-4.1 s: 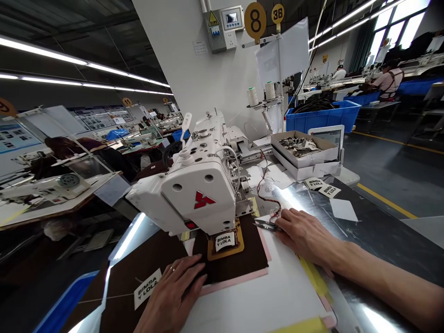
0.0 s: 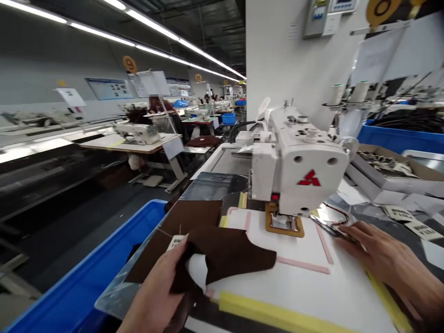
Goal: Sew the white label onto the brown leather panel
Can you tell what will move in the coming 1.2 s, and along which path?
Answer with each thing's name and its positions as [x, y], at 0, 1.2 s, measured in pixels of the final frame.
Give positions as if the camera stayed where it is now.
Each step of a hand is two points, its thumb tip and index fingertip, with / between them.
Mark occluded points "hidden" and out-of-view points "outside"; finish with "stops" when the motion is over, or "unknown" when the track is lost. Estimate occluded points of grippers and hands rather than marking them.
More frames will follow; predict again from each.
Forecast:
metal thread snips: [329, 229] [321, 252]
right hand: [342, 239]/[335, 230] [185, 211]/[185, 221]

